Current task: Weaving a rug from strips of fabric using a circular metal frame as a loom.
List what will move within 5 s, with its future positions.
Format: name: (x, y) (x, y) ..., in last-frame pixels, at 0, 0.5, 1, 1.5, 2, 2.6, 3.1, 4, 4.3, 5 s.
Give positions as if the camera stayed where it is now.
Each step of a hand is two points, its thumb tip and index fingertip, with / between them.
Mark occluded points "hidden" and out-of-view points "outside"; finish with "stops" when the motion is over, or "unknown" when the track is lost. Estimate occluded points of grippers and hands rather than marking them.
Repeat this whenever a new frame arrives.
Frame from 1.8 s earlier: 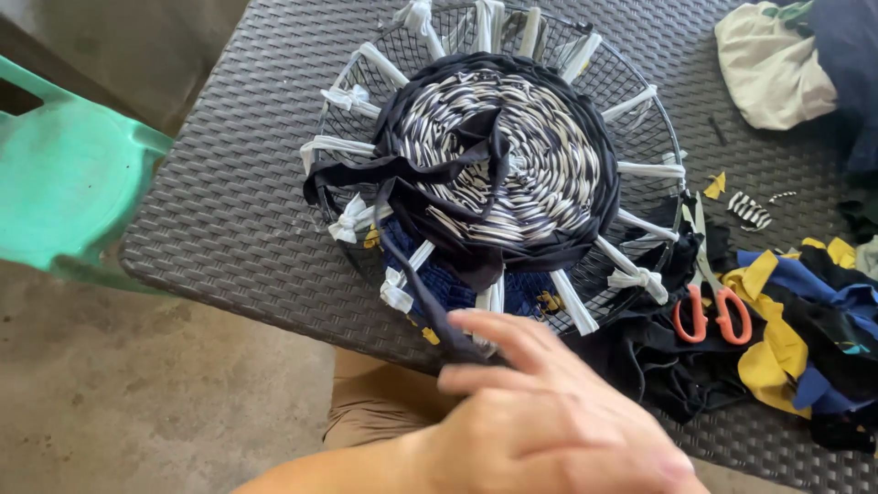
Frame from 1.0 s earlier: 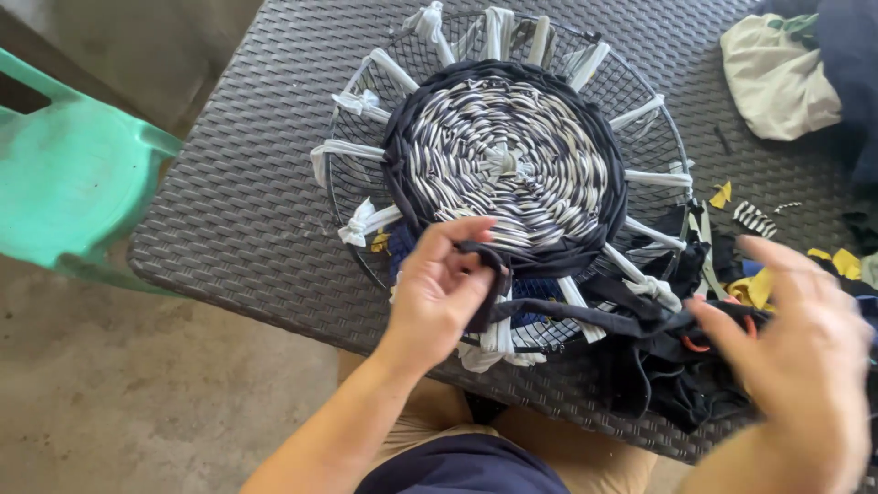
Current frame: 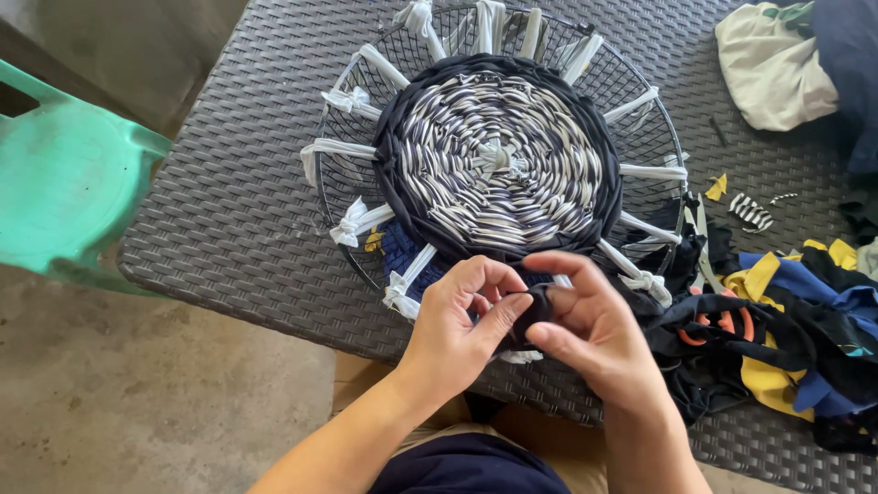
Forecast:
dark navy fabric strip: (535, 313) (551, 321) (550, 316) (536, 312) (528, 310) (525, 311) (531, 318) (527, 320) (527, 321) (518, 295)
left hand: (526, 301)/(517, 295) (534, 308)/(537, 297) (503, 296)/(489, 265) (490, 291)/(495, 288) (491, 291)/(497, 286) (498, 294)/(504, 290) (502, 297)/(511, 289) (508, 305)/(498, 296) (512, 309)/(505, 303) (494, 287)/(483, 254)
right hand: (541, 326)/(536, 270) (548, 316)/(541, 288) (554, 294)/(551, 288) (538, 288)/(536, 278) (514, 307)/(515, 288) (516, 291)/(522, 285) (524, 295)/(524, 287) (524, 294)/(525, 301) (526, 292)/(526, 299) (526, 292)/(530, 295)

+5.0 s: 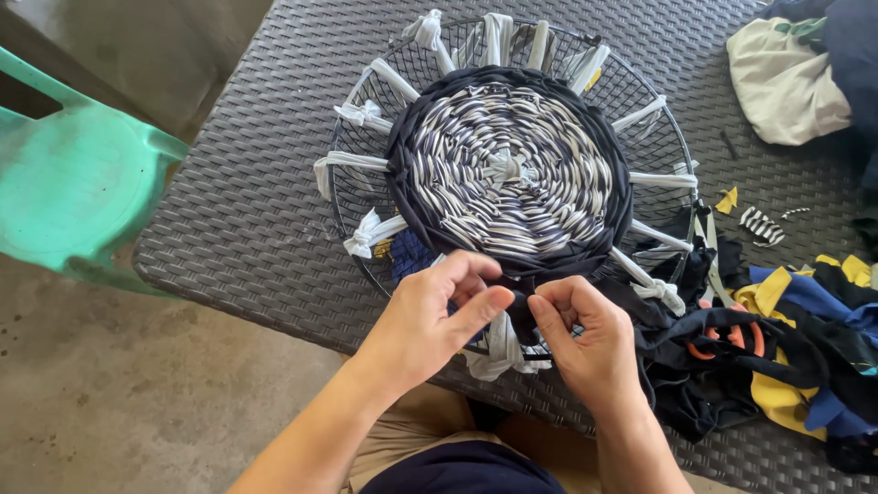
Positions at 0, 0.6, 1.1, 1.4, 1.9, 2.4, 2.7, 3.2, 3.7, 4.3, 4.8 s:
dark navy fabric strip: (527, 305) (528, 291) (517, 308) (515, 293) (518, 299) (524, 309) (545, 323) (595, 303) (640, 270) (550, 245) (520, 259)
left hand: (503, 296)/(493, 264) (482, 269)/(476, 272) (519, 329)/(522, 293) (518, 334)/(506, 268) (508, 309)/(500, 308) (526, 343)/(515, 331) (505, 331)/(503, 319) (576, 329)/(572, 312) (521, 312)/(521, 298) (378, 224)/(377, 216) (512, 296)/(510, 291)
right hand: (535, 302)/(539, 305) (549, 307)/(547, 289) (533, 301)/(528, 303) (532, 297)/(534, 306) (528, 305)/(535, 309) (530, 309)/(535, 308) (566, 344)/(574, 305) (614, 314)/(618, 307) (717, 306)/(703, 281) outside (549, 297)/(547, 273)

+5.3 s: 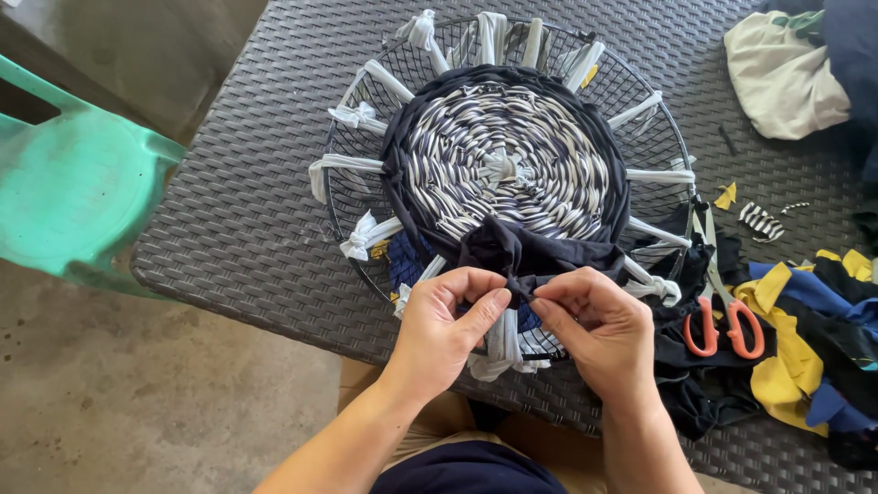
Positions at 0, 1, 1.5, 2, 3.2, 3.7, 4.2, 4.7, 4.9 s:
left hand: (504, 295)/(507, 294) (509, 297)/(514, 294) (511, 297)/(514, 287) (511, 296)/(512, 295) (510, 303)/(520, 298) (517, 312)/(514, 300) stops

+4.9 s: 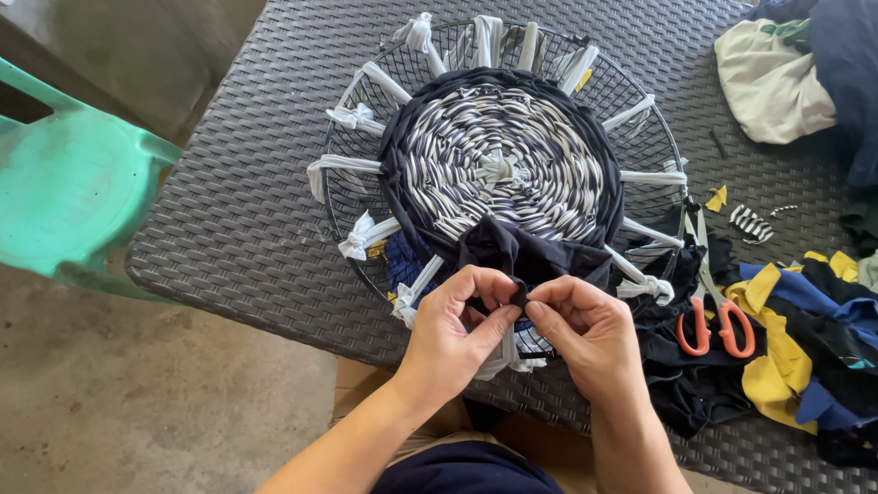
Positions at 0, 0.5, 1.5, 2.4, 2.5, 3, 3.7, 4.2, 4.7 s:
dark navy fabric strip: (519, 261) (521, 264) (518, 266) (524, 268) (525, 271) (512, 274) (637, 311) (623, 280) (546, 267)
left hand: (516, 311)/(511, 296) (512, 308)/(523, 294) (518, 318)/(506, 305) (502, 312)/(497, 298) (519, 327)/(502, 287) (437, 268)/(433, 277) (556, 283)/(551, 276) (505, 241)/(502, 248) (524, 262)/(514, 269)
right hand: (534, 309)/(533, 301) (537, 306)/(539, 297) (531, 308)/(532, 297) (543, 295)/(550, 299) (542, 298)/(550, 301) (552, 295)/(561, 301) (845, 344)/(843, 362) (820, 295)/(812, 288) (552, 310)/(565, 295)

